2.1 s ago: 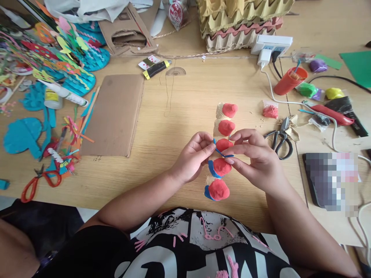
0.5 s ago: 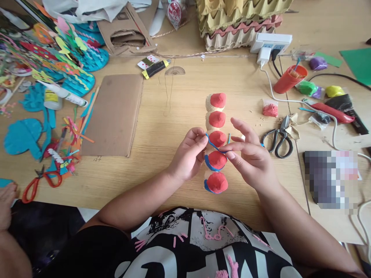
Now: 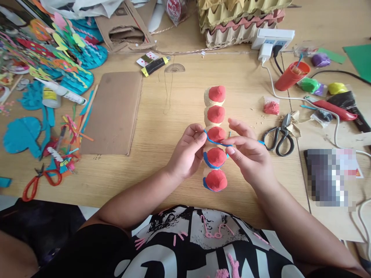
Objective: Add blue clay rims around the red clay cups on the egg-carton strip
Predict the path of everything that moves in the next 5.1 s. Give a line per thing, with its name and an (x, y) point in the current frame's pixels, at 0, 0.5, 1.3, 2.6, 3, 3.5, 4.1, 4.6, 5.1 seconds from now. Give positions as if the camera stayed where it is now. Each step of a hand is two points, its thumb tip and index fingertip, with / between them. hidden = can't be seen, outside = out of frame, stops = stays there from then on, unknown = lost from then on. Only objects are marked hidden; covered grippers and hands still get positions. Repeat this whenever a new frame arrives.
egg-carton strip with red clay cups: (215, 136) (214, 135) (216, 138) (217, 138) (217, 139) (218, 140) (219, 143) stops
blue clay strip: (215, 143) (215, 144) (214, 146) (215, 147) (215, 148) (216, 150) (218, 152) stops
left hand: (205, 133)/(201, 132) (203, 131)/(200, 131) (204, 134)/(201, 131) (207, 137)/(203, 132) (201, 130)/(203, 133) (205, 132)/(203, 134) (207, 134)/(205, 135) stops
right hand: (225, 149)/(221, 142) (225, 149)/(223, 144) (224, 153)/(225, 150) (228, 148)/(229, 146) (228, 147)/(228, 146) (230, 146)/(230, 145) (232, 145)/(233, 143) (232, 145)/(233, 143) (235, 139)/(227, 147)

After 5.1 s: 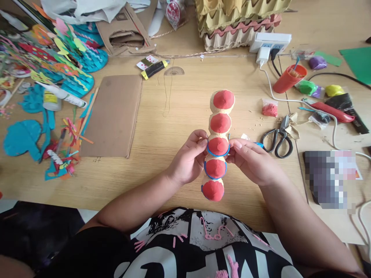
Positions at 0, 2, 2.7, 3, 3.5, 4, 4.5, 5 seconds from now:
egg-carton strip with red clay cups: (218, 145) (222, 146) (203, 124) (205, 125) (212, 135) (219, 143) stops
blue clay strip: (217, 156) (222, 156) (204, 132) (205, 133) (211, 141) (215, 147) stops
thin blue sculpting tool: (227, 154) (227, 154) (227, 154) (224, 148) (268, 127) (252, 154) (247, 154) (247, 158)
left hand: (206, 139)/(205, 138) (208, 138)/(218, 141) (196, 124)/(204, 130) (191, 122)/(205, 126) (201, 133)/(209, 138) (210, 139)/(217, 144) (211, 141)/(218, 145) (211, 141)/(219, 145)
right hand: (233, 142)/(226, 149) (235, 142)/(231, 147) (228, 149)/(231, 147) (228, 153)/(231, 155) (261, 130)/(259, 140) (236, 155)/(241, 155) (231, 154)/(233, 154) (231, 156)/(231, 155)

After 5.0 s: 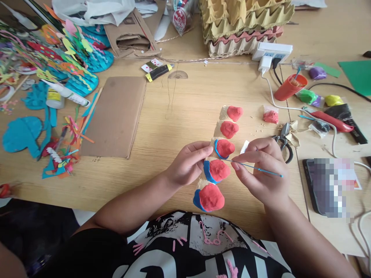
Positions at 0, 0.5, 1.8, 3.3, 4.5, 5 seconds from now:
egg-carton strip with red clay cups: (222, 150) (223, 151) (224, 155) (224, 156) (227, 117) (230, 118)
blue clay strip: (217, 153) (218, 154) (219, 157) (220, 157) (222, 119) (224, 118)
thin blue sculpting tool: (252, 167) (253, 168) (251, 176) (250, 173) (269, 129) (268, 132)
left hand: (214, 146)/(221, 150) (214, 147)/(223, 151) (217, 151)/(222, 156) (219, 153)/(221, 156) (221, 111)/(223, 116) (226, 112)/(228, 120)
right hand: (232, 162)/(233, 161) (229, 161)/(234, 161) (231, 164)/(237, 168) (230, 163)/(234, 165) (240, 129)/(244, 126) (235, 134)/(240, 129)

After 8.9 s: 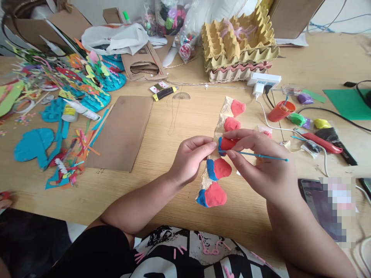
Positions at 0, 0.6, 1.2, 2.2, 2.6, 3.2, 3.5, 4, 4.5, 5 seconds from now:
left hand: (218, 142)/(219, 148) (218, 142)/(219, 150) (219, 143)/(219, 151) (218, 143)/(218, 153) (218, 144)/(218, 155) (218, 150)/(219, 157) (217, 149)/(219, 155) (216, 150)/(219, 154) (217, 151)/(220, 156) (220, 154)/(222, 160)

